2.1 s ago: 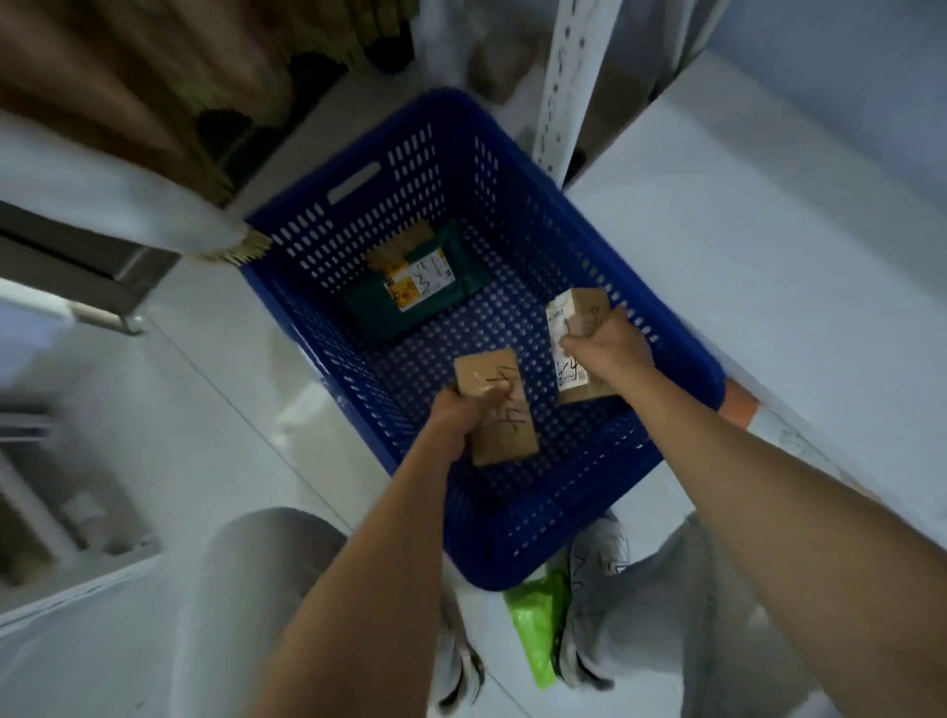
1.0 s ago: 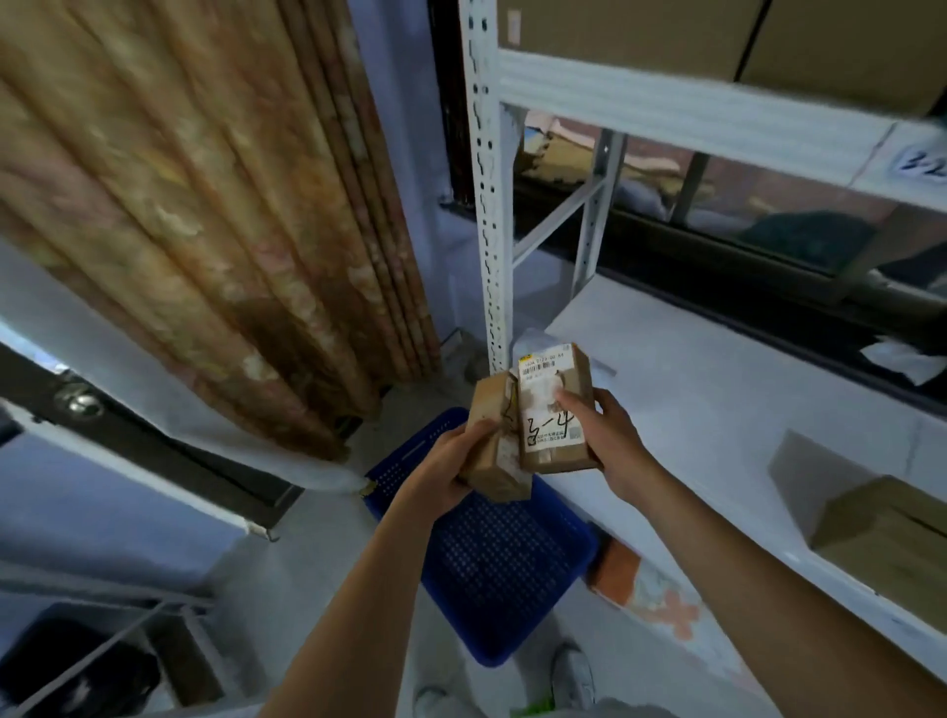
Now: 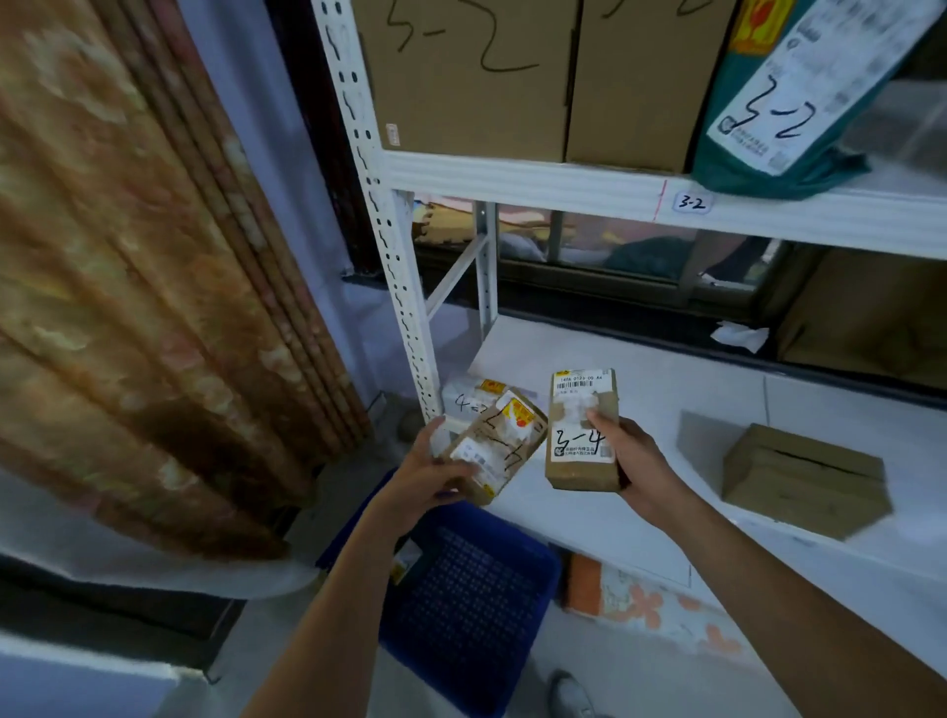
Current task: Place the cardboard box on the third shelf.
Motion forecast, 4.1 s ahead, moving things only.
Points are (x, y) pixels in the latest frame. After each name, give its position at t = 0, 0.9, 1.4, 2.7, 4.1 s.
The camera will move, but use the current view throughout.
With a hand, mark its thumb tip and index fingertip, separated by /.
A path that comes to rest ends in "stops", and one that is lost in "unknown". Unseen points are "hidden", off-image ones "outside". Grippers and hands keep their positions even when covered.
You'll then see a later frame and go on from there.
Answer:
small cardboard box with red-yellow sticker: (497, 444) (548, 506) (699, 512) outside outside
cardboard box marked 3-4: (583, 429) (694, 518) (837, 546) outside outside
left hand: (481, 468)/(456, 421) (510, 451)/(546, 466) (702, 508)/(688, 492) outside outside
right hand: (587, 415)/(588, 418) (710, 510)/(686, 507) (886, 546)/(848, 530) outside outside

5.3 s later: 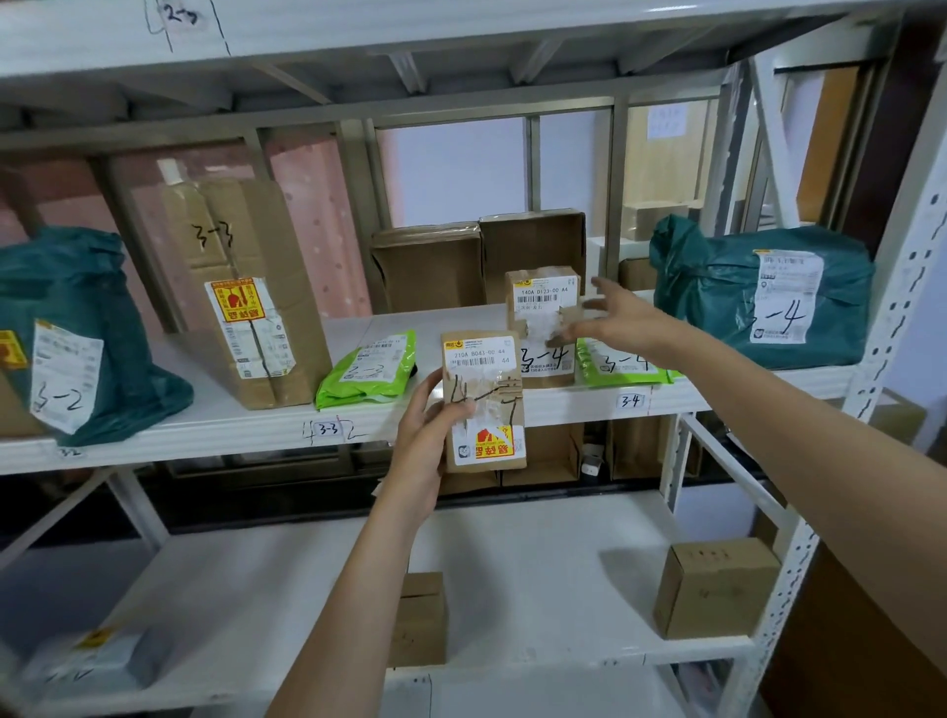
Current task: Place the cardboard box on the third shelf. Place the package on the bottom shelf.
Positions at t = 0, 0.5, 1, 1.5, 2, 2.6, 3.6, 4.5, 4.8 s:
small cardboard box with red-yellow sticker: (482, 400) (613, 514) (626, 549) (614, 559) (635, 580) (638, 582) (646, 586) hidden hidden
cardboard box marked 3-4: (543, 326) (539, 357) (539, 357) (539, 357) (539, 357) (539, 357) (539, 357) hidden hidden
left hand: (475, 407)/(458, 370) (594, 530)/(567, 462) (619, 560)/(599, 508) (613, 572)/(603, 547) (619, 583)/(610, 567) (633, 586)/(620, 575) (457, 691)/(438, 694) outside outside
right hand: (558, 335)/(586, 281) (628, 499)/(622, 429) (635, 556)/(622, 513) (631, 568)/(621, 545) (646, 594)/(632, 563) (646, 586)/(641, 571) (517, 635)/(519, 606) outside outside

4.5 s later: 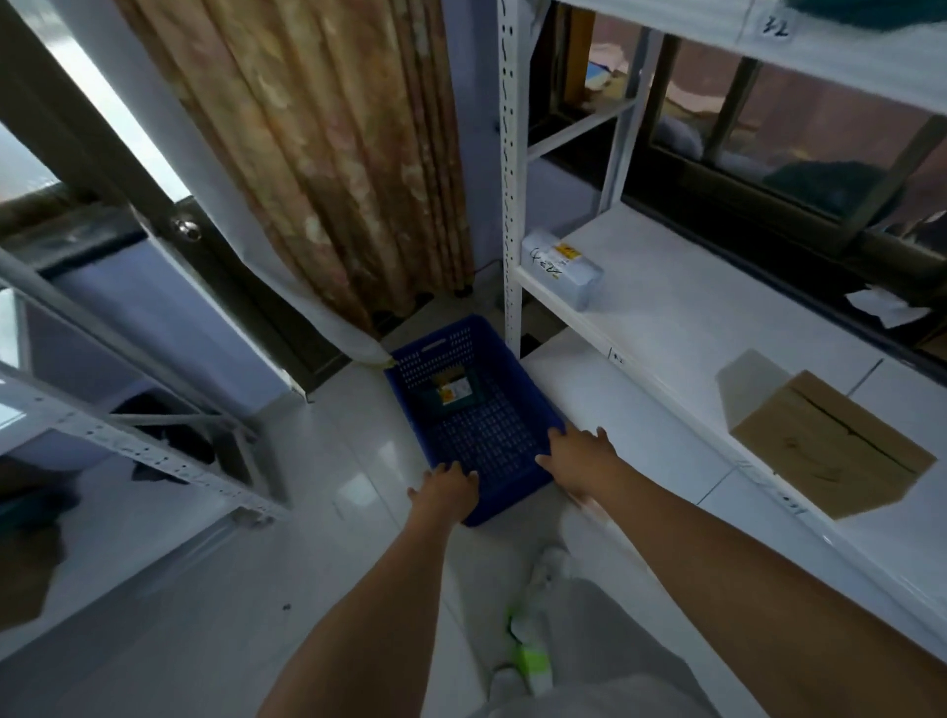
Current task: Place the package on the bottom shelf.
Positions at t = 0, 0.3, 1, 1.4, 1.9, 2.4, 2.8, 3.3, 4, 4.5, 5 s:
dark green mailer package: (451, 392) (451, 392) (451, 392) (451, 392) (455, 400) (455, 401) (463, 388) (470, 350) (533, 305) (556, 319) (631, 370)
small cardboard box marked 4-4: (447, 373) (447, 373) (447, 373) (447, 373) (454, 371) (453, 371) (439, 345) (399, 306) (420, 267) (468, 294) (508, 324)
left hand: (473, 473)/(456, 469) (451, 404)/(438, 404) (428, 380)/(432, 368) (443, 378)/(445, 370) (446, 381)/(445, 373) (453, 381)/(456, 365) (443, 358)/(434, 346) (406, 322)/(403, 331) (426, 297)/(421, 297) (464, 308)/(464, 317) (502, 321)/(502, 324)
right hand: (538, 453)/(555, 430) (506, 387)/(521, 374) (465, 388)/(469, 374) (461, 391)/(461, 368) (467, 397)/(462, 376) (469, 398)/(462, 381) (473, 389)/(474, 379) (489, 355)/(492, 340) (548, 315)/(563, 306) (568, 329)/(590, 324) (648, 380)/(672, 368)

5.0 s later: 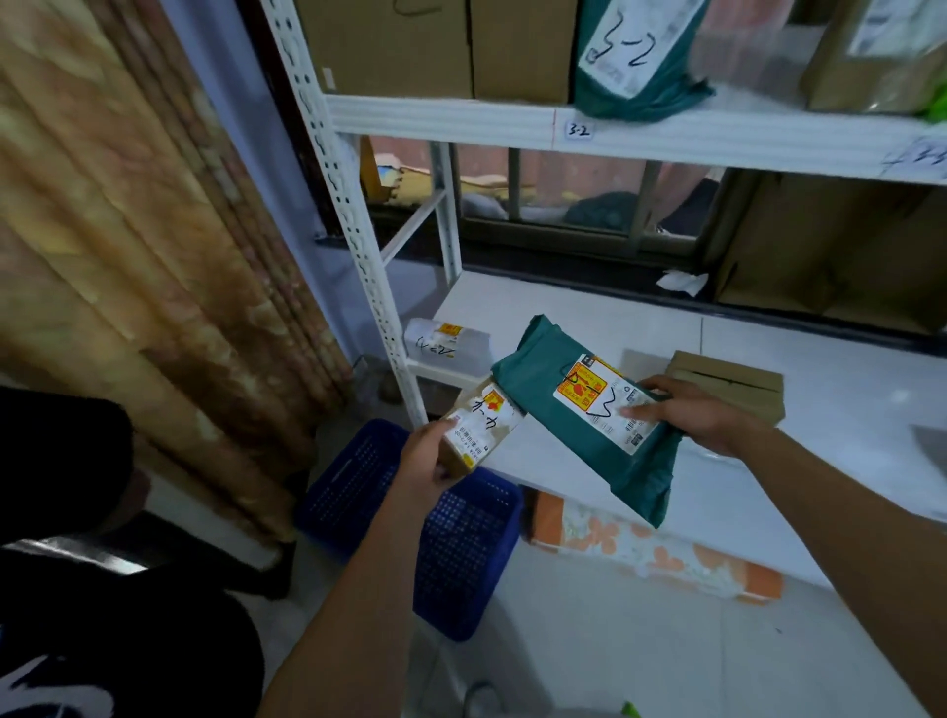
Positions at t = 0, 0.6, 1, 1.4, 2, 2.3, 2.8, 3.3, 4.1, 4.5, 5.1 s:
dark green mailer package: (595, 415) (752, 433) (861, 438) (943, 413) outside (937, 374) (872, 381) (858, 407) (908, 429) (863, 435) (851, 442)
small cardboard box marked 4-4: (478, 426) (625, 432) (738, 463) (845, 450) (876, 439) (880, 439) (872, 453) (824, 394) (867, 389) (888, 381) (884, 361)
left hand: (457, 424)/(452, 424) (548, 412)/(542, 412) (653, 397)/(630, 410) (708, 387)/(714, 369) (841, 324)/(803, 335) (841, 344)/(804, 339) (821, 360)/(773, 355) (833, 375)/(797, 361) (765, 405)/(772, 380) (764, 404)/(769, 377) (762, 387)/(759, 360)
right hand: (617, 417)/(623, 397) (788, 421)/(771, 409) (908, 421)/(882, 403) outside outside outside (946, 352)/outside (880, 389)/(855, 353) (941, 422)/(921, 399) (899, 426)/(870, 395) (875, 433)/(852, 399)

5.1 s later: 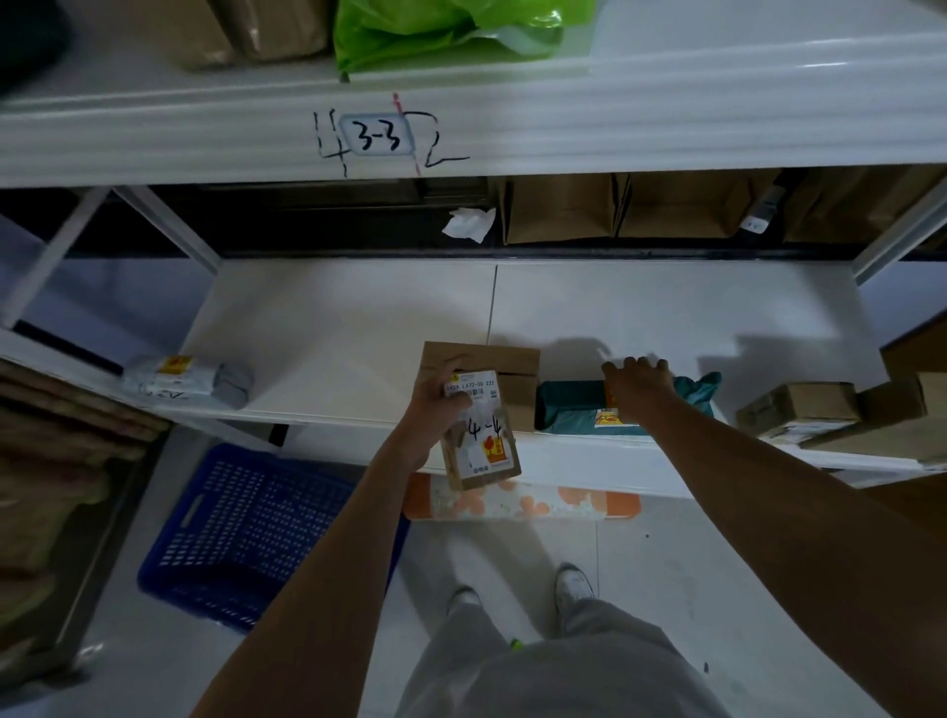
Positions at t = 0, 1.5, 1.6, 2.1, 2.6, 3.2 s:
dark green mailer package: (621, 406) (645, 409) stops
small cardboard box marked 4-4: (478, 429) (800, 412) (827, 402) (815, 326) (772, 345) (751, 356)
left hand: (467, 404)/(471, 363) (792, 409)/(802, 348) (824, 394)/(819, 339) (805, 342)/(795, 294) (758, 348)/(758, 324) (739, 361)/(739, 332)
right hand: (627, 404)/(611, 363) (822, 425)/(841, 358) (849, 410)/(863, 346) (870, 344)/(880, 279) (862, 345)/(832, 301) (857, 336)/(818, 302)

